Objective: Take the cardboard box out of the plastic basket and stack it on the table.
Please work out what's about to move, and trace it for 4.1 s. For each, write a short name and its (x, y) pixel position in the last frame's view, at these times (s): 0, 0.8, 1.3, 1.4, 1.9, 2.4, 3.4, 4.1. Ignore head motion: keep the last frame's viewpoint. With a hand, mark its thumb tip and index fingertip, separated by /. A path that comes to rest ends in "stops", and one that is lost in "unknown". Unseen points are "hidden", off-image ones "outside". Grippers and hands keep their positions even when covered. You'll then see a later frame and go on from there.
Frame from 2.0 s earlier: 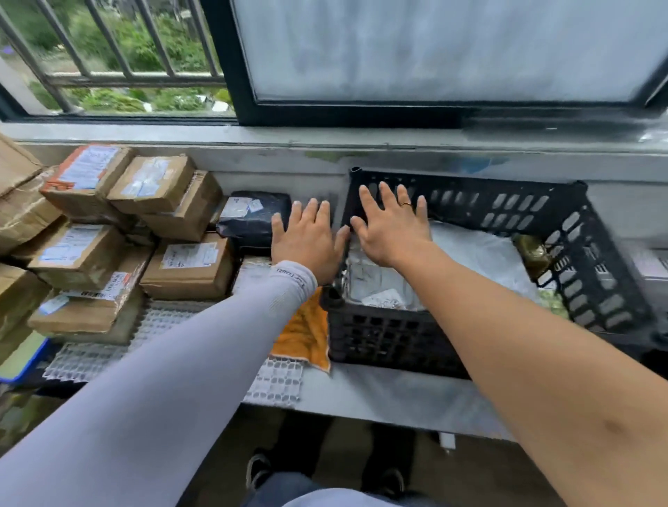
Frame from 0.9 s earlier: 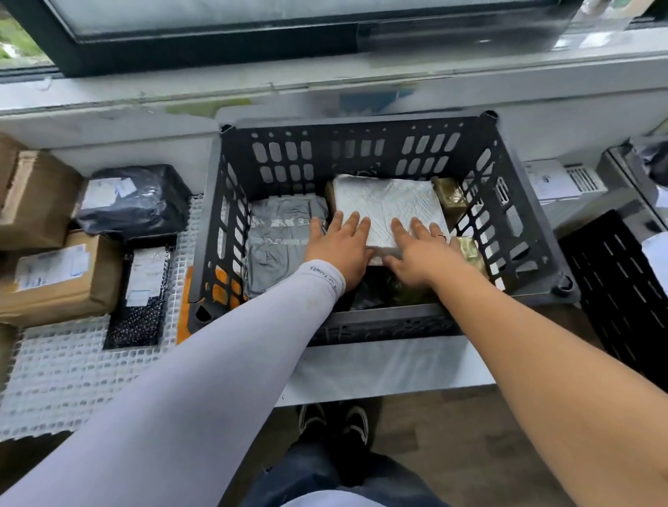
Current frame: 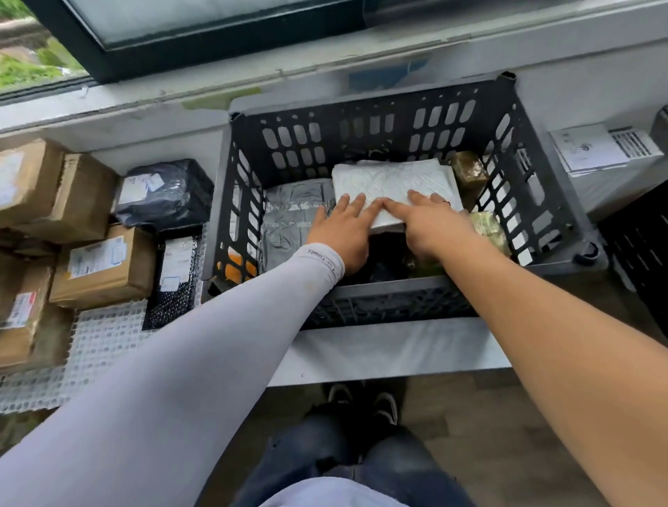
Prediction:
silvery white padded mailer: (397, 190) (298, 137) (87, 196) (53, 224) (29, 317) (69, 334) (73, 330) (14, 317)
left hand: (359, 237)/(377, 193) (269, 189)/(284, 140) (98, 249)/(102, 198) (60, 275)/(78, 223) (44, 357)/(50, 311) (73, 384)/(75, 338) (94, 364)/(109, 338) (40, 318)/(55, 322)
right hand: (421, 233)/(384, 194) (337, 179)/(298, 140) (154, 222)/(114, 192) (126, 246)/(88, 217) (100, 339)/(55, 307) (120, 359)/(86, 332) (129, 359)/(128, 337) (91, 295)/(92, 292)

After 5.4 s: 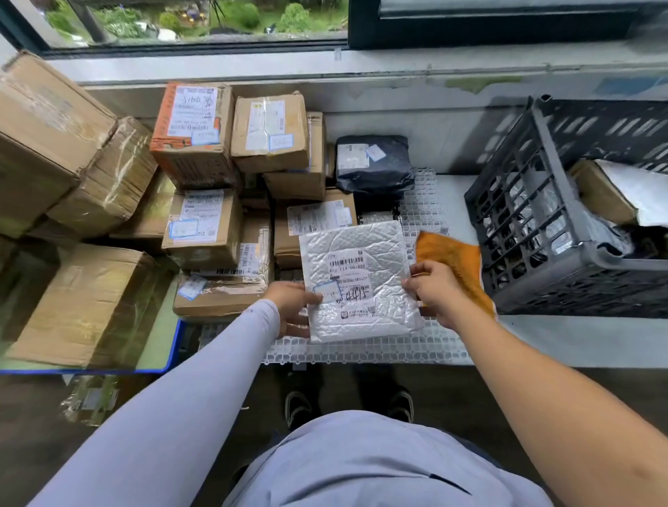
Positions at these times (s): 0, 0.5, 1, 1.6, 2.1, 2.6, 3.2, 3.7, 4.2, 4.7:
silvery white padded mailer: (359, 280) (340, 321) (332, 310) (323, 310) stops
smooth white padded mailer: (639, 191) (639, 191) (639, 191) (639, 191) (639, 191) (639, 191) (639, 191) (639, 191) (596, 197) (583, 198)
left hand: (323, 302)/(322, 298) (293, 340)/(297, 334) (296, 330)/(290, 314) (340, 359)/(339, 325) (349, 337)/(344, 316) (403, 281)/(385, 258) (508, 201)/(490, 174) outside/(654, 147) outside (667, 218)/outside
right hand: (404, 287)/(406, 276) (382, 323)/(383, 316) (376, 314)/(375, 306) (368, 317)/(366, 309) (361, 307)/(369, 288) (414, 273)/(408, 245) (521, 198)/(520, 160) (654, 192)/(648, 162) outside outside

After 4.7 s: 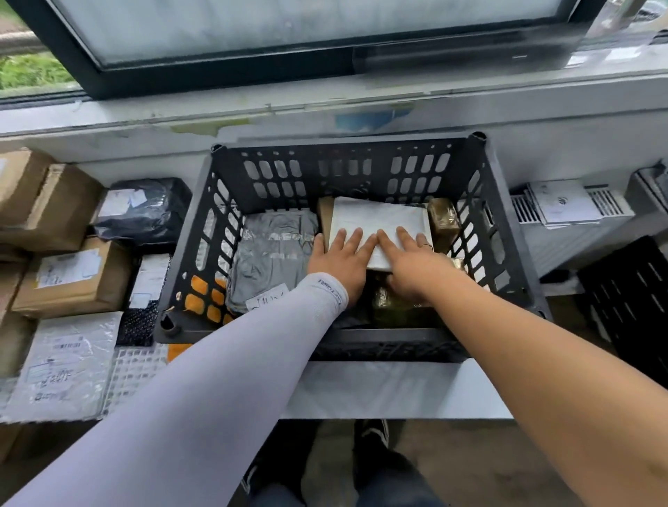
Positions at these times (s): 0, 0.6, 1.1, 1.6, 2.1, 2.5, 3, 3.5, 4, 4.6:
smooth white padded mailer: (380, 230) (352, 187) (279, 192) (157, 213) (144, 269) (117, 271) (88, 298) (99, 340) (107, 364) (71, 332)
left hand: (359, 264)/(371, 230) (278, 259)/(292, 204) (136, 284)/(154, 232) (15, 329)/(21, 268) (14, 376)/(24, 321) outside outside (8, 399)/(23, 362) (33, 421)/(51, 386) (4, 366)/outside
right hand: (394, 276)/(381, 228) (338, 253)/(305, 197) (207, 279)/(179, 228) (66, 299)/(58, 253) (68, 345)/(69, 306) (20, 339)/(26, 302) outside (37, 387)/(36, 350) (73, 416)/(66, 380) (39, 367)/(51, 357)

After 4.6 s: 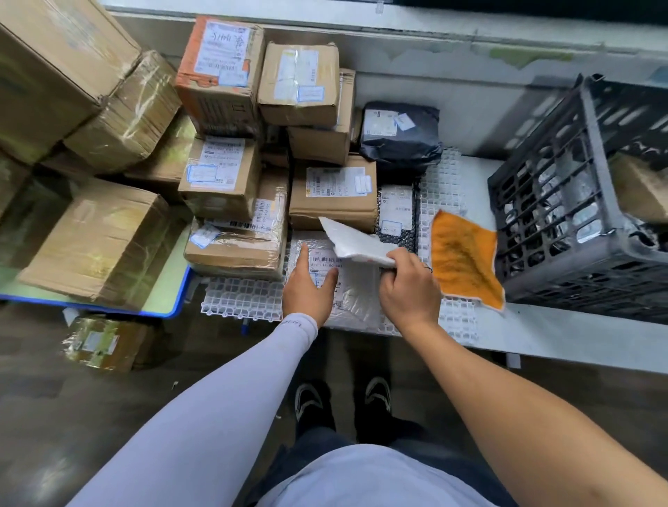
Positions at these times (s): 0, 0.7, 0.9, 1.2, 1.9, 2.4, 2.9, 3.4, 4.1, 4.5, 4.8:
smooth white padded mailer: (360, 245) (386, 230) (383, 232) (359, 257) (334, 277) (332, 278) (327, 273) stops
left hand: (334, 265)/(303, 243) (340, 261)/(313, 231) (342, 260)/(316, 229) (338, 268)/(315, 234) (345, 313)/(328, 274) (324, 301)/(330, 276) (332, 297)/(333, 271) (396, 242)/(390, 213) (595, 175)/(569, 139) outside outside
right hand: (391, 270)/(387, 263) (419, 250)/(425, 233) (414, 258)/(419, 239) (399, 280)/(397, 257) (371, 289)/(373, 279) (340, 321)/(346, 276) (340, 303)/(344, 266) (408, 236)/(407, 200) (597, 159)/(596, 113) (651, 170)/(655, 129) outside

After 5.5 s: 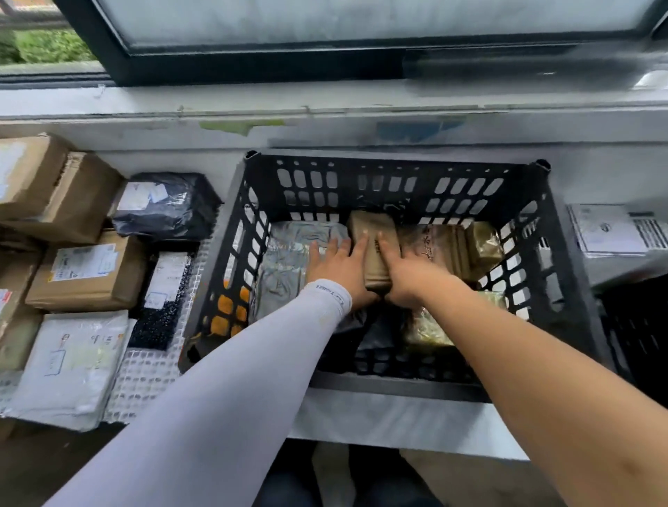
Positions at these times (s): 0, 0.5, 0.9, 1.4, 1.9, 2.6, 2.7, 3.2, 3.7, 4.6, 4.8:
small brown cardboard box: (374, 248) (373, 241) (384, 221) (332, 209) (240, 260) (22, 243) outside outside outside (16, 323) (32, 341)
left hand: (382, 292)/(364, 228) (373, 287)/(358, 222) (381, 275)/(365, 199) (331, 284)/(312, 181) (252, 340)/(201, 238) (74, 331)/outside (35, 327)/outside outside outside (0, 364)/(24, 336) (9, 383)/(27, 337)
right hand: (385, 294)/(383, 231) (384, 289)/(386, 221) (394, 283)/(403, 197) (345, 273)/(357, 184) (262, 332)/(262, 238) (104, 310)/(33, 226) (47, 315)/outside outside outside (56, 348)/(31, 291) (61, 367)/(44, 313)

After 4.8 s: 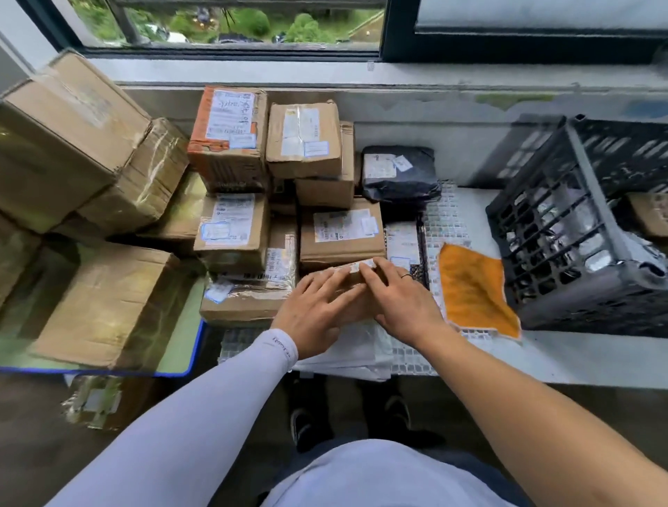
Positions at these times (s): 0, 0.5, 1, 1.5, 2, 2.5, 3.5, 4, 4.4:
small brown cardboard box: (353, 290) (348, 290) (348, 286) (348, 263) (346, 243) (323, 220) (328, 216) stops
left hand: (331, 331)/(358, 284) (334, 324)/(345, 282) (319, 313)/(345, 273) (317, 289)/(343, 251) (307, 276)/(337, 239) (286, 242)/(304, 216) (322, 222)/(319, 188) (489, 207)/(473, 171) (603, 181)/(585, 144)
right hand: (381, 314)/(366, 263) (371, 332)/(367, 280) (389, 307)/(356, 270) (392, 284)/(363, 248) (387, 265)/(361, 231) (347, 234)/(326, 206) (349, 222)/(341, 181) (507, 185)/(508, 137) (603, 171)/(611, 129)

